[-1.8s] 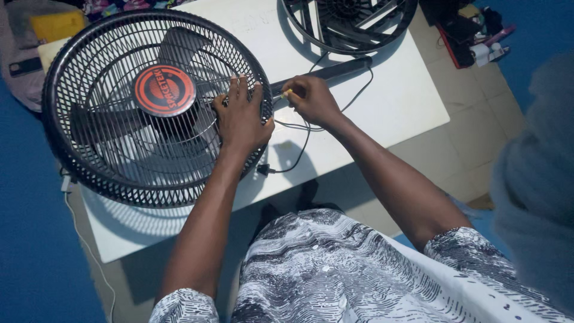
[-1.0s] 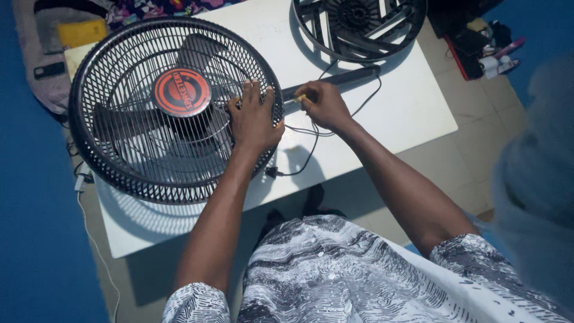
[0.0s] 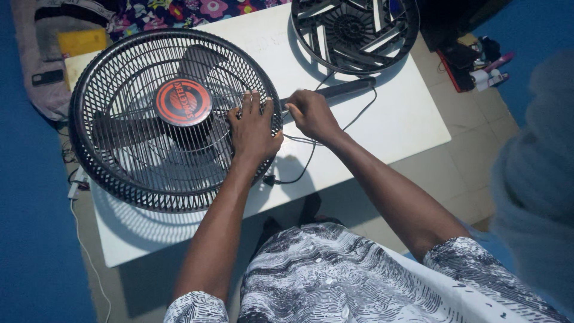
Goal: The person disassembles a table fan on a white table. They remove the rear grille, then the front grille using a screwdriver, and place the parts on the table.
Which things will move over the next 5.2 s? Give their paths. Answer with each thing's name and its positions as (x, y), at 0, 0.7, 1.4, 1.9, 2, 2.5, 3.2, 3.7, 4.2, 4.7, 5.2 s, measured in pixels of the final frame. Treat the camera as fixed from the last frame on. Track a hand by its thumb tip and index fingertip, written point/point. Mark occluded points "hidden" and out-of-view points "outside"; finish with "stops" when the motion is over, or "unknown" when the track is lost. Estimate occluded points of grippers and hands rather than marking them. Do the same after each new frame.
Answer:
small yellow-handled screwdriver: (288, 111) (288, 110) (293, 116) (302, 109) (313, 106) (353, 134) (327, 143) (342, 130) (419, 120) (401, 110) (428, 116)
left hand: (280, 133)/(268, 97) (279, 133)/(268, 98) (280, 133)/(269, 99) (280, 134)/(268, 98) (280, 134)/(268, 98) (280, 133)/(269, 97) (287, 127)/(273, 94) (316, 120)/(313, 97) (390, 124)/(394, 100) (389, 127)/(392, 102) (393, 115)/(394, 89)
right hand: (287, 106)/(294, 105) (289, 112)/(292, 108) (301, 118)/(294, 115) (309, 107)/(302, 105) (316, 104)/(310, 106) (345, 137)/(344, 138) (326, 149)/(326, 146) (331, 131)/(333, 135) (405, 116)/(406, 119) (400, 112)/(401, 112) (419, 116)/(427, 110)

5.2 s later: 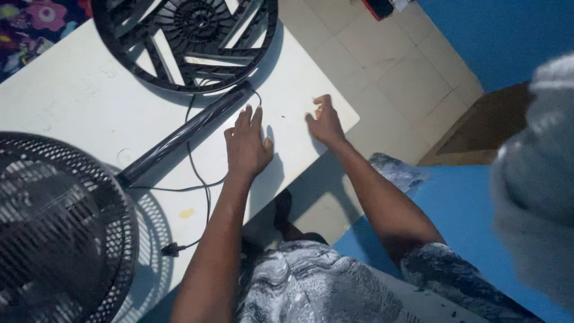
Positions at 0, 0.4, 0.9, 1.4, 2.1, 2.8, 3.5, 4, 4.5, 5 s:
small yellow-handled screwdriver: (318, 110) (280, 118) (111, 193) (61, 273) outside outside outside outside outside outside
left hand: (267, 141)/(257, 108) (180, 177)/(147, 144) (25, 303)/outside outside outside outside outside outside stops
right hand: (309, 114)/(316, 103) (274, 119)/(274, 116) (98, 200)/(102, 196) (57, 280)/(60, 272) outside outside outside outside outside outside

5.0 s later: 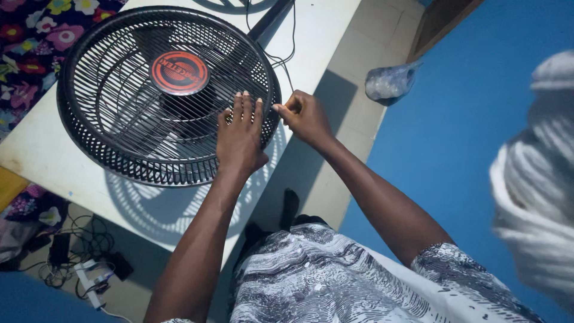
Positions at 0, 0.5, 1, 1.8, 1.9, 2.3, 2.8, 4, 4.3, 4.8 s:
right hand: (275, 106)/(287, 112) (278, 113)/(287, 114) (279, 101)/(282, 107) (277, 111)/(275, 101) (279, 115)/(274, 103) (278, 110)/(278, 99) (279, 102)/(283, 97) (280, 99)/(283, 95) (279, 114)/(274, 99) (277, 110)/(272, 95)

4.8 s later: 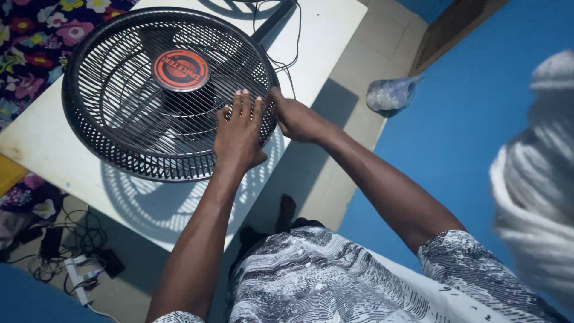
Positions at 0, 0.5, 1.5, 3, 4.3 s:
right hand: (277, 112)/(272, 97) (273, 108)/(273, 99) (275, 101)/(280, 99) (285, 114)/(272, 98) (284, 116)/(281, 111)

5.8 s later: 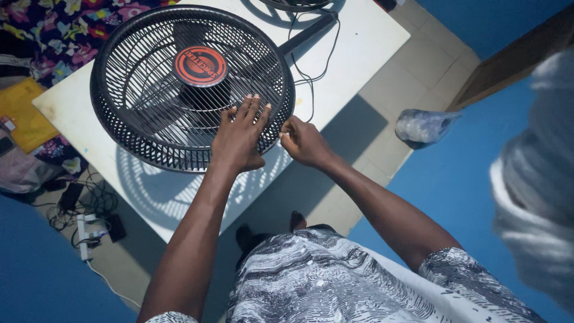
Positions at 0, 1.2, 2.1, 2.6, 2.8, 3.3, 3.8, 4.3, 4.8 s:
small yellow-handled screwdriver: (284, 134) (288, 129) (309, 111) (351, 71) (359, 44) outside outside (392, 3) (372, 23)
tiny metal fastener: hidden hidden hidden (332, 67) (343, 43) outside outside (383, 7) hidden
left hand: (252, 161)/(267, 106) (250, 161)/(268, 106) (283, 124)/(278, 97) (334, 72)/(331, 70) (342, 42)/(340, 42) outside outside (380, 14)/outside (375, 31)/(366, 4)
right hand: (281, 135)/(285, 133) (282, 137)/(286, 138) (292, 111)/(293, 113) (334, 69)/(334, 78) (344, 41)/(342, 50) outside outside (382, 7)/(383, 7) (369, 24)/(368, 24)

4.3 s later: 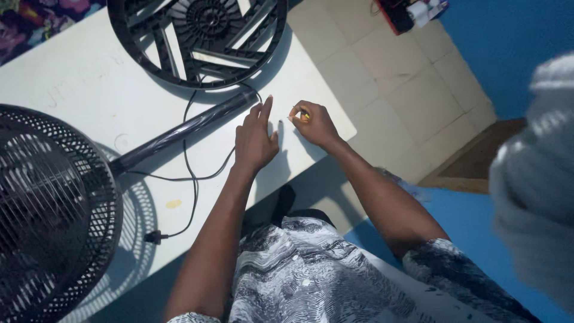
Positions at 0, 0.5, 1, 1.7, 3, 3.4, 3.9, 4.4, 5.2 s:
small yellow-handled screwdriver: (305, 116) (292, 119) (298, 115) (134, 159) outside outside outside outside outside
left hand: (276, 136)/(267, 98) (273, 148)/(267, 111) (266, 148)/(259, 111) (128, 205)/(86, 176) outside outside outside outside outside
right hand: (289, 119)/(293, 117) (286, 121)/(287, 120) (291, 123)/(297, 113) (116, 165)/(122, 156) outside outside outside outside outside

